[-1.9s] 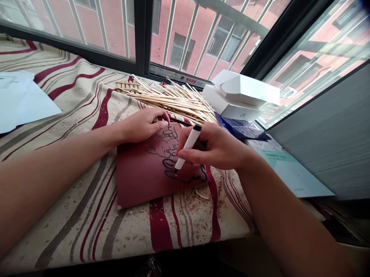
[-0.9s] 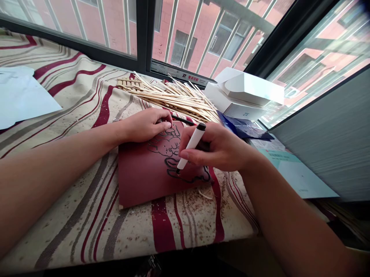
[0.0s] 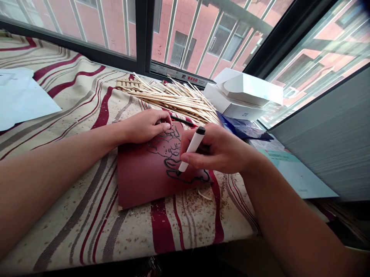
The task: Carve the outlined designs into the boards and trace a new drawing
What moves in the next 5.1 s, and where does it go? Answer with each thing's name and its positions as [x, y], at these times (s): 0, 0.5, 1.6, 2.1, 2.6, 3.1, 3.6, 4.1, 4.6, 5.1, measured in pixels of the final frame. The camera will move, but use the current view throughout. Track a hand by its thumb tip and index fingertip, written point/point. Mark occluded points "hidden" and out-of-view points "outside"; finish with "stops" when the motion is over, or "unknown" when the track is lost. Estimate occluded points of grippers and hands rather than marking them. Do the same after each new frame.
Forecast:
white marker with black ends: [191, 150] [189, 148] [193, 128] [199, 118] [183, 133] [179, 131] [195, 118] [183, 129] [183, 127] [171, 135]
left hand: [171, 127]/[170, 129] [171, 126]/[170, 129] [168, 127]/[171, 125] [159, 122]/[174, 116] [159, 123]/[174, 117] [160, 125]/[173, 121] [160, 125]/[173, 119] [161, 125]/[174, 120] [159, 125]/[173, 119] [155, 117]/[165, 112]
right hand: [180, 159]/[187, 163] [179, 157]/[186, 160] [182, 131]/[187, 133] [187, 118]/[189, 123] [173, 136]/[176, 139] [165, 133]/[175, 138] [180, 121]/[184, 125] [171, 132]/[174, 138] [169, 132]/[175, 136] [160, 140]/[159, 136]

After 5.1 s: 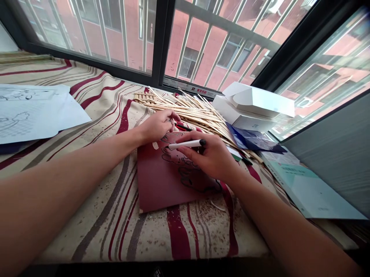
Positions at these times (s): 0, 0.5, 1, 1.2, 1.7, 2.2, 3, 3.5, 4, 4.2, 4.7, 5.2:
right hand: [176, 149]/[175, 145] [178, 150]/[176, 146] [179, 149]/[177, 146] [181, 150]/[178, 147] [183, 147]/[182, 147] [174, 150]/[172, 147] [172, 148]/[170, 146] [177, 143]/[174, 142] [175, 145]/[173, 144] [176, 147]/[175, 146] [173, 149]/[172, 148] [173, 150]/[171, 149]

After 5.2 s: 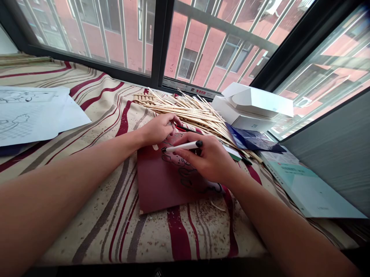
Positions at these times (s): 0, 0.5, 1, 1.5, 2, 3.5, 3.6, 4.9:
white marker with black ends: [183, 146] [203, 133] [215, 124] [206, 127] [217, 123] hidden hidden [115, 128]
small grey eraser: hidden hidden hidden hidden hidden [220, 154] [219, 153] [168, 153]
left hand: [169, 130]/[181, 126] [171, 129]/[182, 127] [180, 138]/[199, 122] [192, 139]/[198, 128] [196, 127]/[201, 123] [138, 121]/[136, 118] [148, 128]/[147, 128] [158, 131]/[163, 132]
right hand: [173, 151]/[171, 150] [193, 136]/[190, 137] [206, 125]/[203, 125] [199, 130]/[199, 130] [210, 120]/[206, 125] [225, 156]/[214, 156] [222, 156]/[215, 155] [171, 154]/[172, 155]

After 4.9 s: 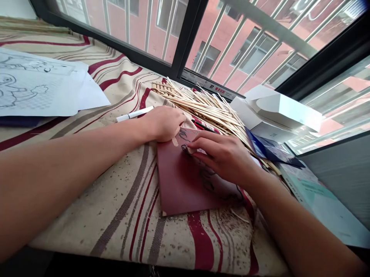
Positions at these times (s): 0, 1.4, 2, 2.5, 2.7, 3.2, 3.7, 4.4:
small grey eraser: [190, 150] [197, 151] [185, 143] [187, 145] [197, 135] [185, 140] [192, 143] [186, 139]
right hand: [195, 151]/[193, 153] [196, 151]/[194, 151] [188, 145]/[188, 146] [186, 146]/[185, 145] [194, 139]/[192, 136] [188, 142]/[184, 139] stops

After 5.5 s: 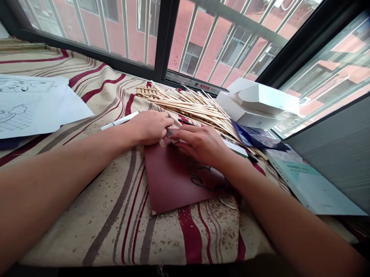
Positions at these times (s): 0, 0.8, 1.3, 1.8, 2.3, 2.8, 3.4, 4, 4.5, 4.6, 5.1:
small grey eraser: [175, 141] [179, 142] [171, 138] [167, 140] [170, 139] [243, 159] [243, 159] [243, 159] [243, 159] [243, 159] hidden
white and green block: [236, 148] [236, 148] [236, 148] [236, 148] [236, 148] [234, 145] [233, 147] [219, 148] [172, 128] [163, 147] [209, 130]
left hand: [163, 129]/[165, 130] [162, 129]/[165, 130] [163, 129]/[165, 130] [163, 131]/[165, 130] [160, 129]/[164, 131] [158, 128]/[163, 130] [149, 111]/[153, 115] [150, 111]/[154, 115] [150, 107]/[154, 111] [150, 107]/[155, 111] [152, 110]/[154, 113]
right hand: [174, 141]/[170, 140] [174, 142]/[169, 140] [175, 139]/[170, 136] [170, 144]/[167, 142] [175, 139]/[171, 137] [241, 154]/[234, 152] [232, 150]/[224, 145] [208, 158]/[196, 142] [174, 136]/[167, 125] [172, 140]/[165, 132] [195, 139]/[191, 133]

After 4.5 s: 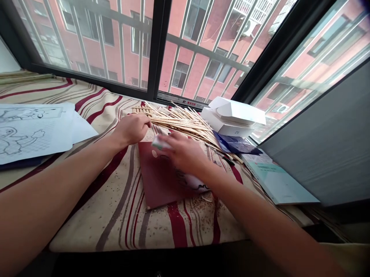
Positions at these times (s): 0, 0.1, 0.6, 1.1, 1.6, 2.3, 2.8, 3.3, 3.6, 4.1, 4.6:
wooden board with one red face and outlined drawings: [173, 173] [173, 173] [173, 173] [173, 173] [173, 171] [194, 113] [178, 145] [168, 164] [174, 164] [178, 169] [178, 170]
white and green block: [162, 143] [156, 156] [189, 142] [196, 166] [230, 159] [230, 159] [230, 159] [230, 159] [230, 159] hidden hidden
brown carving knife: hidden hidden hidden hidden hidden hidden hidden [229, 153] [205, 152] [208, 160] [205, 161]
left hand: [146, 126]/[149, 128] [146, 125]/[150, 127] [148, 128]/[149, 129] [150, 131]/[151, 132] [148, 134]/[151, 133] [140, 103]/[147, 98] unknown
right hand: [165, 148]/[159, 139] [164, 151]/[158, 144] [182, 149]/[180, 144] [197, 170]/[190, 158] [185, 197]/[180, 177] [226, 119]/[225, 131] [205, 141]/[209, 144] [222, 133]/[211, 125] [206, 131]/[195, 116] [203, 130]/[196, 135] [204, 144]/[206, 150]

